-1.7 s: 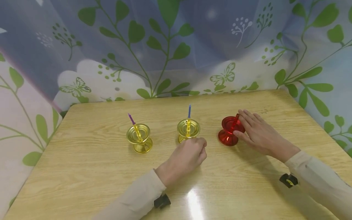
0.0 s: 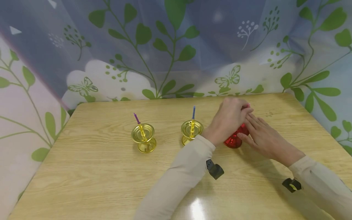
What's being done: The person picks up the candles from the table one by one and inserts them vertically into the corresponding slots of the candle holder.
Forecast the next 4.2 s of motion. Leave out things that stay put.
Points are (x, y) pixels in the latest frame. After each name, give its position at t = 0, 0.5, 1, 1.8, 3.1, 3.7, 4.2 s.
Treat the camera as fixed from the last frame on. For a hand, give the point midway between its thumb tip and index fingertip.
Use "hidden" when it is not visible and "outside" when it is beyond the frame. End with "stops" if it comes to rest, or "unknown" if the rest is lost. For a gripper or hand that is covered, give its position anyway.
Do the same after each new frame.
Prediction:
left hand: (247, 110) (246, 112) (243, 117) (244, 112) (242, 118) (242, 114) (242, 115)

